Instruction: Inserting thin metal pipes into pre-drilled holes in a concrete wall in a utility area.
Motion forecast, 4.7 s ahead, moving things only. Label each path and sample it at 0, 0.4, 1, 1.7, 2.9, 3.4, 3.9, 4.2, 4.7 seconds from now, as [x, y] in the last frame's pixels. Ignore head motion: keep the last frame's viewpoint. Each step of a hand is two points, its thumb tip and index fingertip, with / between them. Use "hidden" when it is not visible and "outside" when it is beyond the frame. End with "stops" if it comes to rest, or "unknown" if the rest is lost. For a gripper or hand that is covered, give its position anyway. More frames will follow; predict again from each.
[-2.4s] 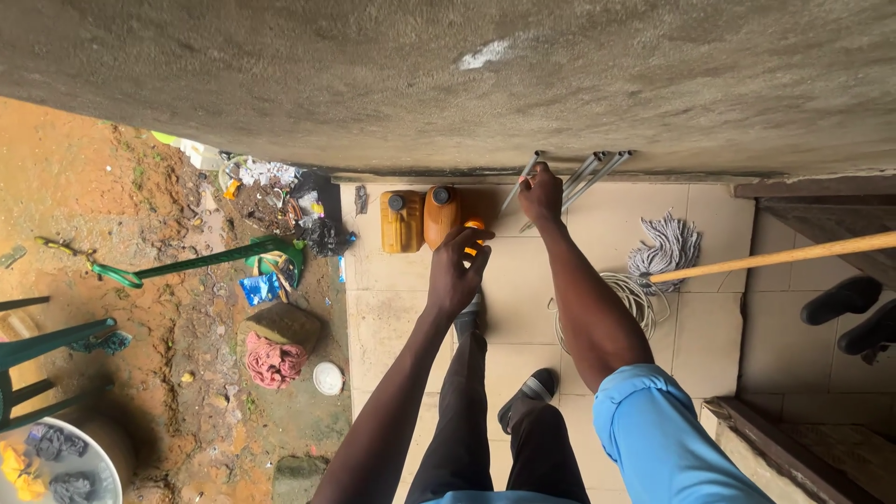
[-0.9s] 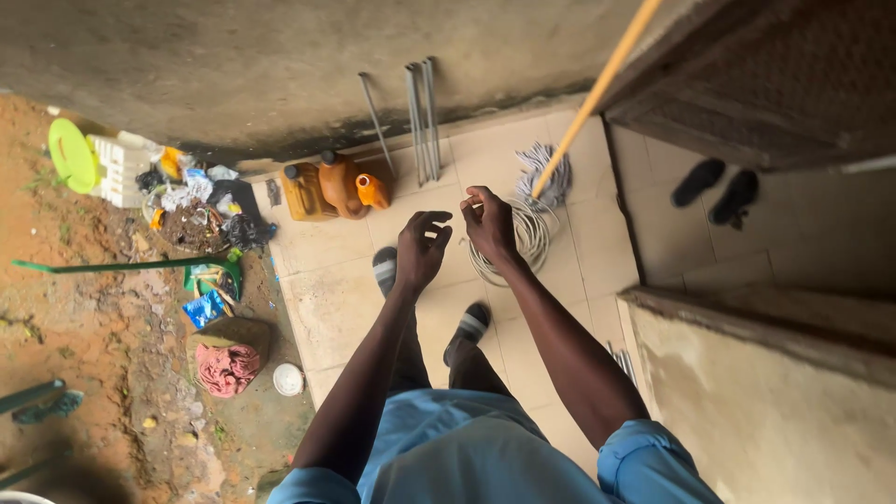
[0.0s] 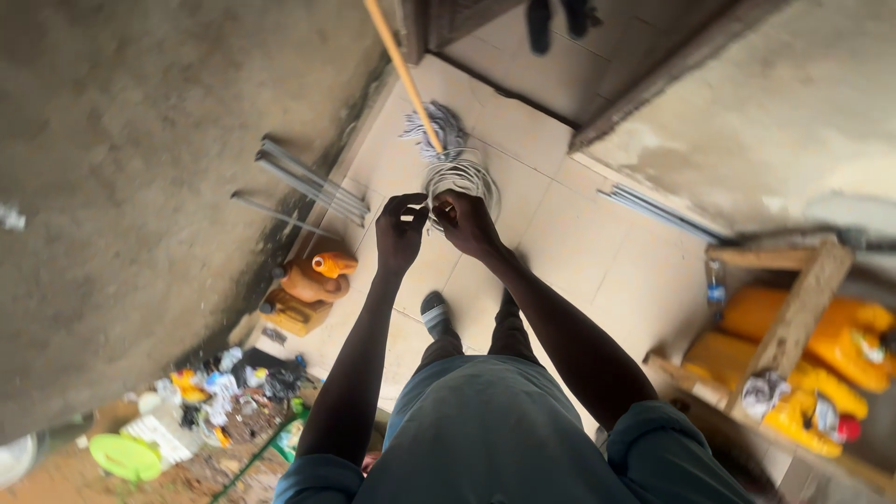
left hand: [425, 210]/[424, 196] [485, 200]/[489, 187] [610, 269]/[616, 261] [694, 368]/[701, 364] [737, 321]/[743, 319] [788, 307]/[793, 304] [752, 288]/[756, 284] [713, 256]/[716, 252] [660, 230]/[662, 228]
right hand: [434, 210]/[436, 203] [493, 208]/[496, 201] [616, 280]/[616, 276] [706, 384]/[705, 380] [736, 341]/[735, 339] [785, 326]/[781, 324] [757, 290]/[753, 289] [695, 266]/[695, 264] [634, 250]/[641, 237]

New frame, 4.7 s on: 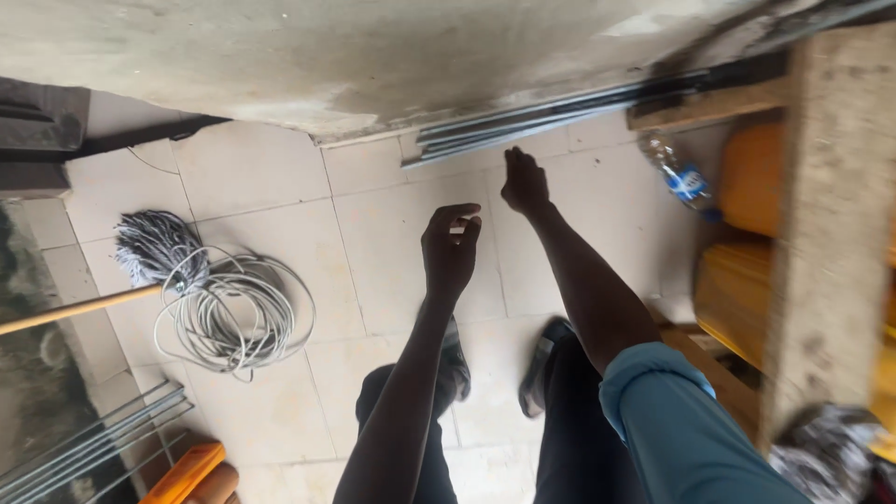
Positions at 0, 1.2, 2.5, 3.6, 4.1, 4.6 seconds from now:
thin metal pipe: [511, 139] [487, 164] outside outside outside outside
left hand: [475, 219]/[478, 208] [454, 188]/[440, 159] outside outside outside outside
right hand: [512, 180]/[509, 151] [489, 174]/[470, 167] [422, 490]/[400, 489] outside outside outside

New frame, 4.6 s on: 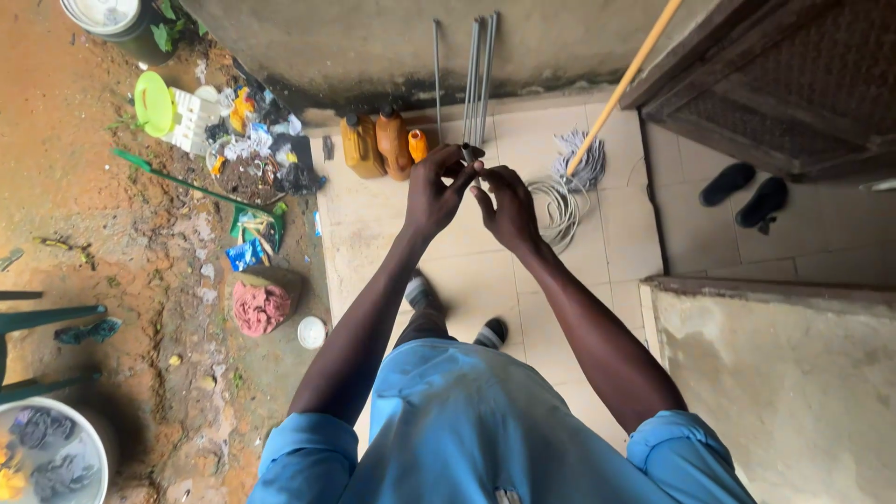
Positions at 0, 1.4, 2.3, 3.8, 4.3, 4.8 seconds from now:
thin metal pipe: [475, 165] [457, 177] [477, 180] outside stops
left hand: [480, 164]/[480, 153] [423, 179]/[424, 165] [422, 174]/[426, 161] [429, 192]/[430, 180] [435, 152]/[435, 140] [471, 108]/[476, 94]
right hand: [474, 188]/[481, 172] [449, 152]/[452, 149] [462, 156]/[463, 152] [452, 183]/[456, 178] [463, 151]/[466, 141] [501, 132]/[507, 127]

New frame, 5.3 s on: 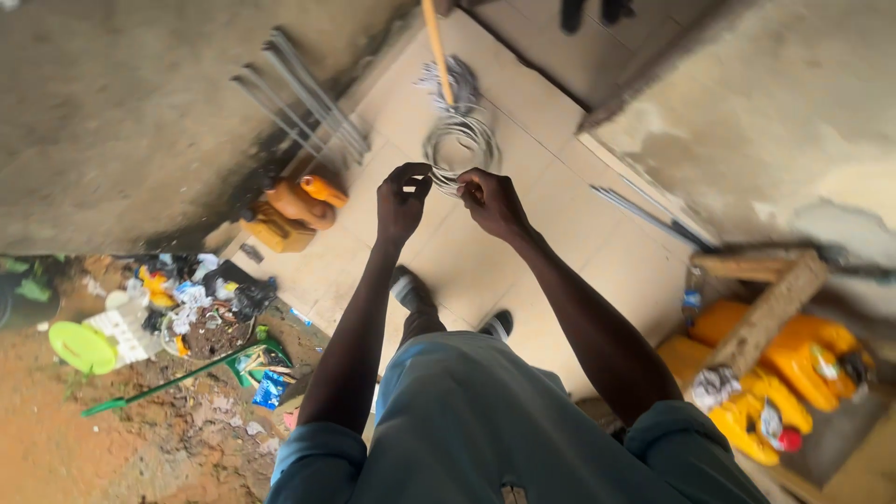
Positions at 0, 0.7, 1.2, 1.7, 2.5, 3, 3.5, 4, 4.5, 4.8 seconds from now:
thin metal pipe: [644, 216] [644, 216] [644, 216] [644, 216] [644, 216] [644, 216] [644, 216] [645, 207] [666, 187] [702, 189]
left hand: [427, 177]/[427, 165] [636, 203]/[643, 192] [696, 186]/[704, 181] [709, 189]/[714, 186] [666, 188]/[667, 187] [616, 186]/[617, 186] [611, 169]/[611, 168] [605, 172]/[604, 168] [623, 157]/[624, 154] [641, 170]/[644, 167]
right hand: [459, 188]/[461, 183] [648, 221]/[648, 216] [706, 215]/[703, 211] [731, 215]/[730, 211] [650, 207]/[650, 207] [602, 206]/[607, 204] [572, 193]/[577, 182] [571, 189]/[572, 186] [612, 179]/[614, 168] [664, 190]/[665, 179]

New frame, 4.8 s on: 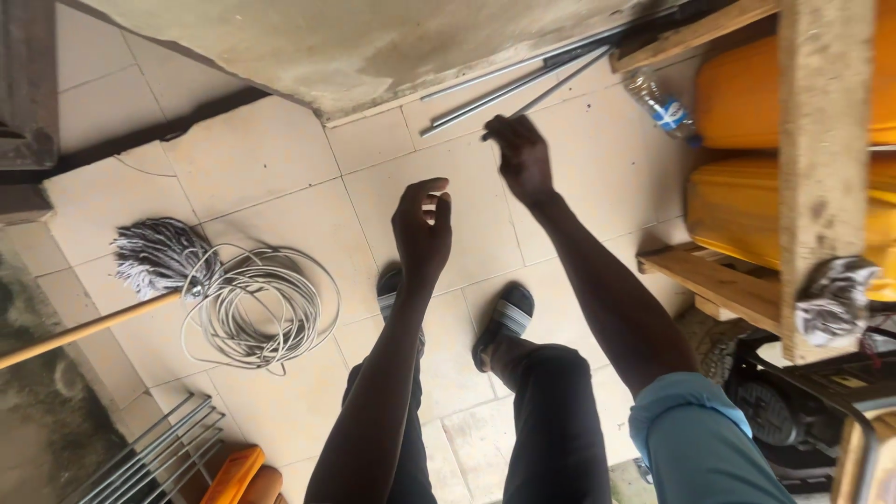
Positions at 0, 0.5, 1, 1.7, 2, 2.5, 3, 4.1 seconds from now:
thin metal pipe: [549, 92] [724, 32] [894, 291] hidden hidden hidden hidden outside
left hand: [445, 196]/[444, 184] [545, 179]/[546, 161] [661, 263]/[671, 217] outside/[456, 484] outside outside outside outside
right hand: [506, 143]/[488, 133] [656, 61]/[658, 31] [748, 181]/[752, 146] outside outside outside outside outside

